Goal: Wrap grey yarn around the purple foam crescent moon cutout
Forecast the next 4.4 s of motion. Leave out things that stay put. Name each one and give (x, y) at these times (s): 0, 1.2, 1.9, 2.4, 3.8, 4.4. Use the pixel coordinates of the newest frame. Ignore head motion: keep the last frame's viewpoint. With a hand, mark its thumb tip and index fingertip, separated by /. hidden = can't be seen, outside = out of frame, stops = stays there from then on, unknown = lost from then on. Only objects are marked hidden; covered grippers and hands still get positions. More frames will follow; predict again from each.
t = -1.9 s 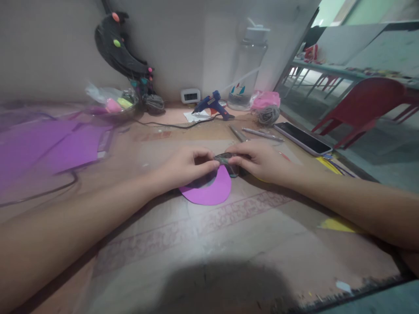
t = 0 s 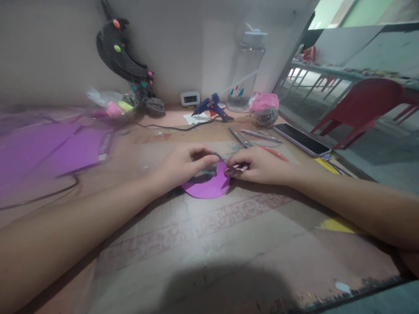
small pink thread snips: (238, 167) (230, 154) stops
left hand: (219, 160)/(217, 162) (215, 156)/(214, 160) (213, 153)/(211, 157) stops
right hand: (233, 174)/(231, 176) (231, 155)/(223, 153) (231, 156)/(224, 157) (232, 156)/(225, 156) (231, 155)/(230, 160) (230, 157)/(229, 160)

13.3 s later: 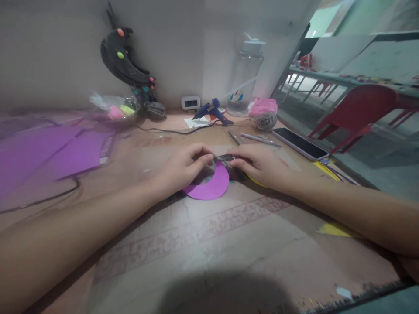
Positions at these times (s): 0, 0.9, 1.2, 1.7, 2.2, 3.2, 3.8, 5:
small pink thread snips: (230, 159) (230, 159) (230, 158) (231, 157) (230, 158) (230, 158) (230, 159) (222, 166)

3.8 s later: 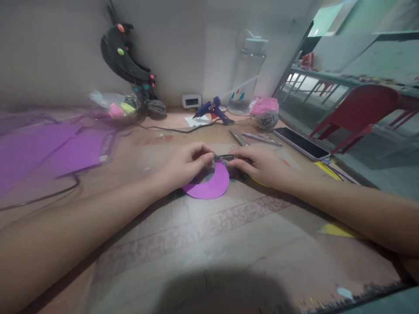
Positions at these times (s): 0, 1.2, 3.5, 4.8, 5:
purple foam crescent moon: (211, 188) (213, 189) (206, 170) (207, 179) (207, 182)
small pink thread snips: (230, 158) (223, 165) stops
pair of silver pens: (263, 139) (263, 139) (263, 139) (266, 106) (252, 118)
left hand: (213, 157)/(214, 160) (216, 157)/(214, 160) (207, 136)/(200, 149) (208, 146)/(203, 155) (210, 148)/(205, 156)
right hand: (229, 163)/(228, 163) (228, 169)/(227, 167) (267, 145)/(259, 150) (302, 108)/(280, 105) (263, 125)/(252, 123)

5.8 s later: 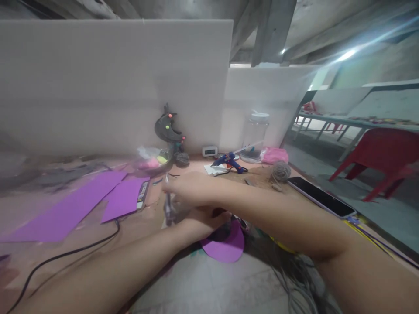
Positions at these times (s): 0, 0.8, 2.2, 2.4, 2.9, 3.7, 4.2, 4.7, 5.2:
purple foam crescent moon: (227, 248) (229, 245) (222, 219) stops
blue hot glue gun: (227, 160) (227, 159) (257, 192) (257, 196) stops
pair of silver pens: (169, 202) (138, 218) stops
left hand: (229, 212)/(232, 209) (231, 210)/(230, 216) (216, 193)/(214, 196) stops
right hand: (178, 197)/(168, 194) (231, 171)/(232, 162) (250, 201)/(249, 201) (248, 206)/(248, 203) (250, 204)/(254, 204) stops

